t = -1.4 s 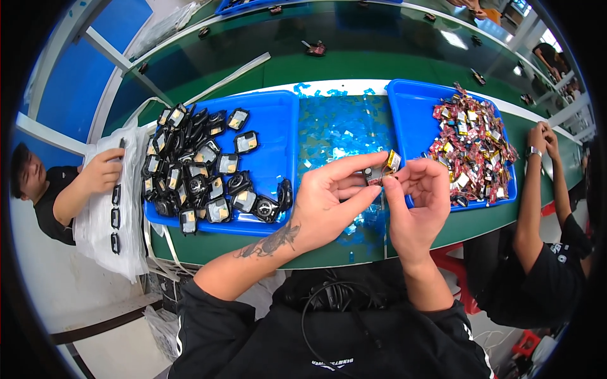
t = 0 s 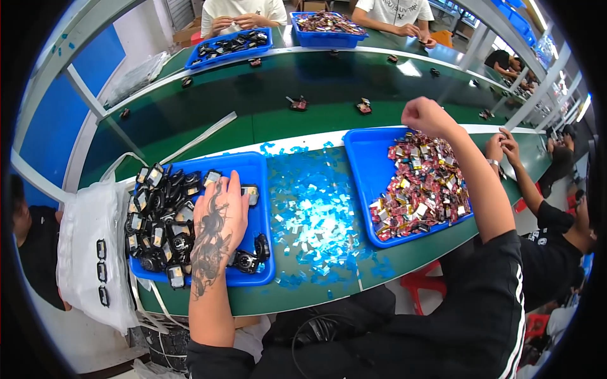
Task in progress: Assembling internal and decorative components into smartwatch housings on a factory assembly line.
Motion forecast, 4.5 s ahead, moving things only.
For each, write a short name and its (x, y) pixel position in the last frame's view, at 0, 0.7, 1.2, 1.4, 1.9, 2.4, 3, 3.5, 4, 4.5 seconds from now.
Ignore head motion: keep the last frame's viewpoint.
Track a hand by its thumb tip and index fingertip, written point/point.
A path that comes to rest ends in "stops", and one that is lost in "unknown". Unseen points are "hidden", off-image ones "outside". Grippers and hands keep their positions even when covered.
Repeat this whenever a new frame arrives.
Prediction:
black watch housing: (249, 195) (245, 185) (256, 185) (267, 183) (290, 188) (295, 190) (300, 196) (319, 204) (320, 211) (325, 217)
small red circuit board with battery: hidden hidden hidden hidden hidden hidden (422, 149) (350, 216) (344, 227) (351, 232)
left hand: (243, 197)/(233, 181) (243, 186)/(237, 181) (259, 183)/(258, 174) (266, 183)/(272, 168) (287, 189)/(294, 176) (293, 194)/(300, 178) (300, 197)/(306, 183) (344, 227)/(345, 218) (341, 235)/(336, 232) (343, 244)/(343, 235)
right hand: (405, 123)/(407, 120) (391, 159)/(397, 139) (434, 138)/(435, 136) (427, 159)/(430, 143) (399, 180)/(400, 158) (405, 178)/(403, 161) (421, 149)/(419, 151) (353, 215)/(351, 209) (345, 218)/(346, 216) (351, 217)/(350, 228)

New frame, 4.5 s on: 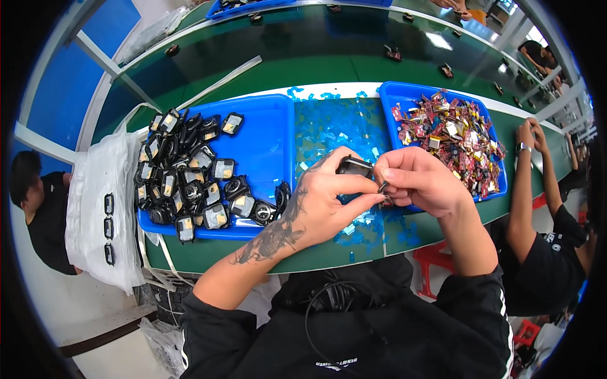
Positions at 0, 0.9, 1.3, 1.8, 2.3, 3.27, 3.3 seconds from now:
black watch housing: (356, 169) (338, 153) (356, 153) (368, 152) (372, 155) (363, 161) (364, 161)
small red circuit board with battery: (383, 189) (369, 166) (365, 160) (367, 164) (369, 172) (379, 187) (379, 187)
left hand: (373, 202)/(374, 191) (360, 176)/(363, 162) (355, 169)/(356, 132) (362, 172)/(370, 139) (361, 178)/(370, 141) (362, 186)/(379, 165) (362, 188)/(379, 166)
right hand: (386, 171)/(383, 184) (376, 165)/(373, 156) (368, 164)/(368, 153) (375, 164)/(378, 158) (379, 166)/(384, 171) (389, 186)/(389, 176) (391, 186)/(389, 178)

